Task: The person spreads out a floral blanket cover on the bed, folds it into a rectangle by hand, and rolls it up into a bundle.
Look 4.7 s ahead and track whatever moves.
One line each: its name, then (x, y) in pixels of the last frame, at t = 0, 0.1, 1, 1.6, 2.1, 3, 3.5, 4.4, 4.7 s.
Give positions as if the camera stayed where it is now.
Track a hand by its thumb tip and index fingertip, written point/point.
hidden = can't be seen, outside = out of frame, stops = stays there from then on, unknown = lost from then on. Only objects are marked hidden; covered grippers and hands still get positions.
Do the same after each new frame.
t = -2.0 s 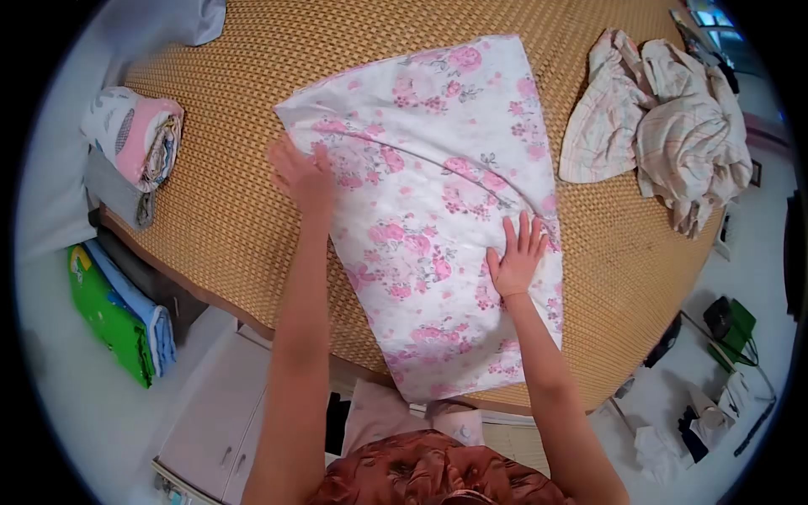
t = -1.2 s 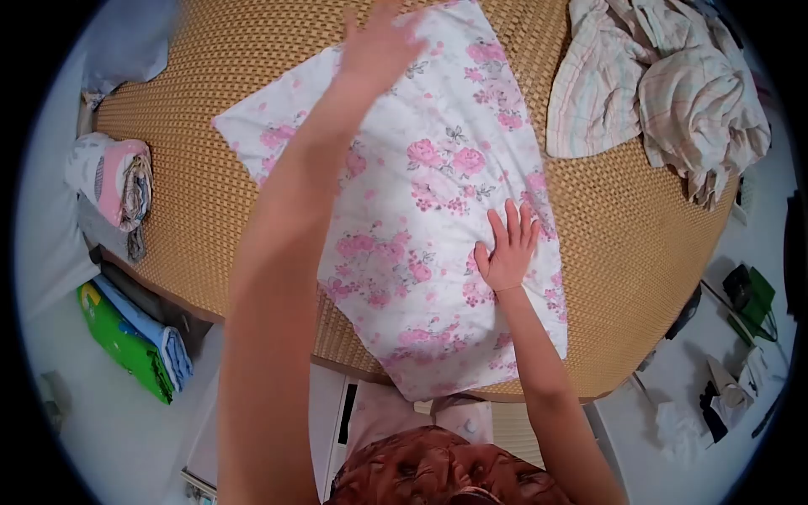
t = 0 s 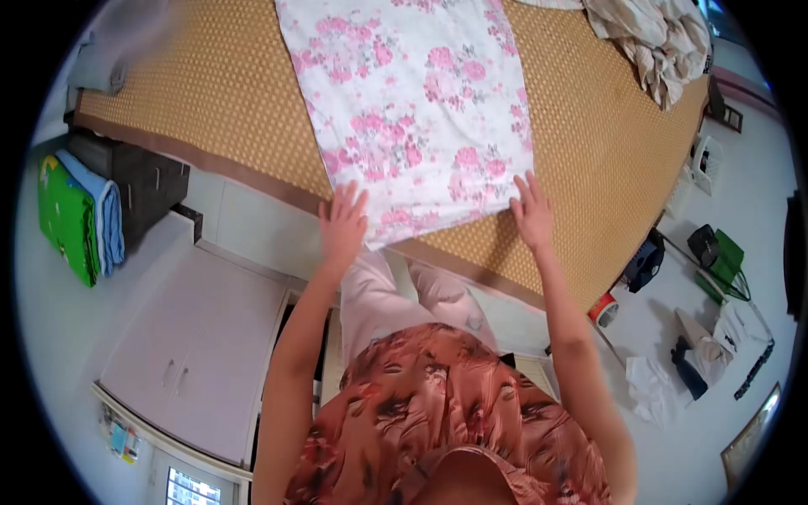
white blanket cover with pink flowers: (410, 107) (416, 118) (413, 128) (404, 93) (413, 94) (416, 111) (413, 124) (413, 110) (410, 111)
left hand: (369, 216)/(370, 192) (360, 224)/(349, 202) (331, 227)/(340, 216) (375, 154)/(370, 125) (369, 178)/(357, 154) (383, 209)/(400, 178) (353, 216)/(370, 199) (361, 200)/(373, 169) (354, 210)/(363, 185)
right hand: (515, 197)/(518, 176) (529, 198)/(536, 181) (538, 175)/(524, 181) (507, 134)/(513, 114) (513, 145)/(511, 138) (495, 189)/(481, 159) (518, 206)/(501, 187) (493, 183)/(471, 154) (501, 192)/(483, 166)

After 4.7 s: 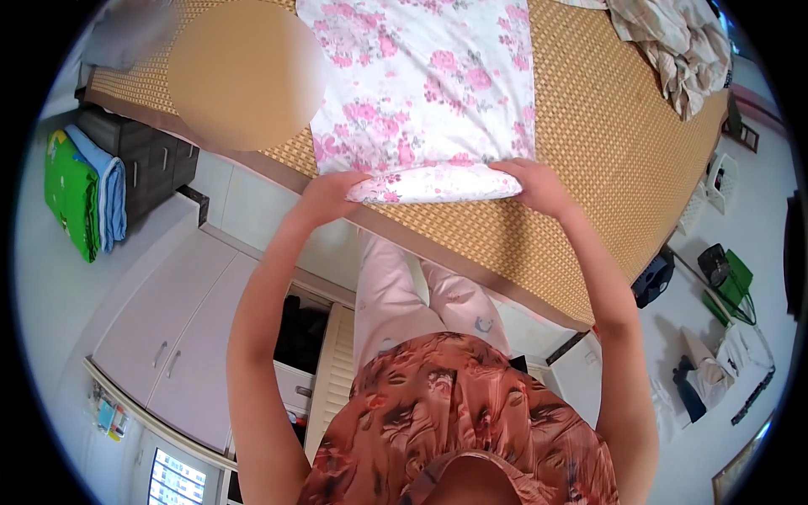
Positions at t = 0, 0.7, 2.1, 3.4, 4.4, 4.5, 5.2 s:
white blanket cover with pink flowers: (423, 98) (419, 82) (417, 82) (416, 89) (429, 118) (424, 126) (421, 107)
left hand: (357, 199)/(368, 173) (414, 151)/(425, 119) (372, 141)/(385, 127) (360, 172)/(383, 144) (371, 192)/(392, 166) (369, 188)/(387, 162) (416, 152)/(431, 116)
right hand: (515, 191)/(496, 162) (474, 174)/(465, 122) (482, 196)/(469, 172) (503, 166)/(485, 141) (495, 198)/(480, 162) (494, 198)/(483, 160) (453, 166)/(456, 116)

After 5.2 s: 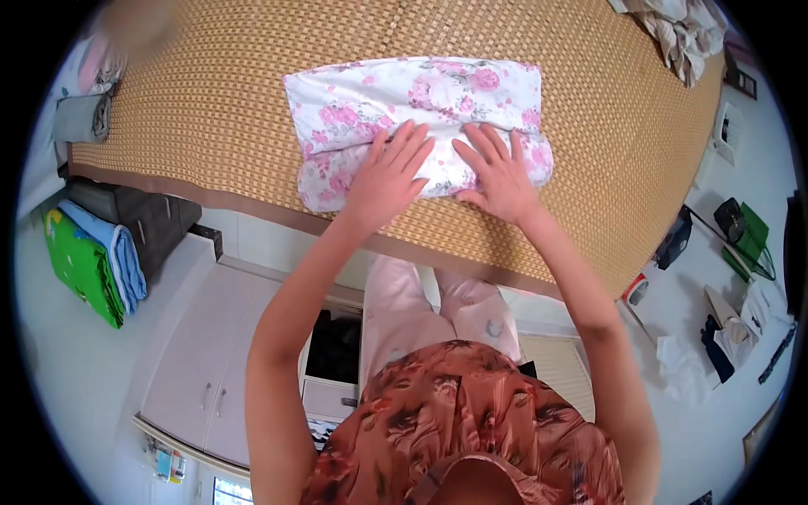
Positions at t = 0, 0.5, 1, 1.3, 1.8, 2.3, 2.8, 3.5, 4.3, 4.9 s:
white blanket cover with pink flowers: (420, 133) (426, 126) (417, 125) (422, 126) (427, 148) (433, 126) (424, 108) (415, 105) (438, 228) (353, 339)
right hand: (464, 189)/(459, 137) (462, 114)/(472, 77) unknown

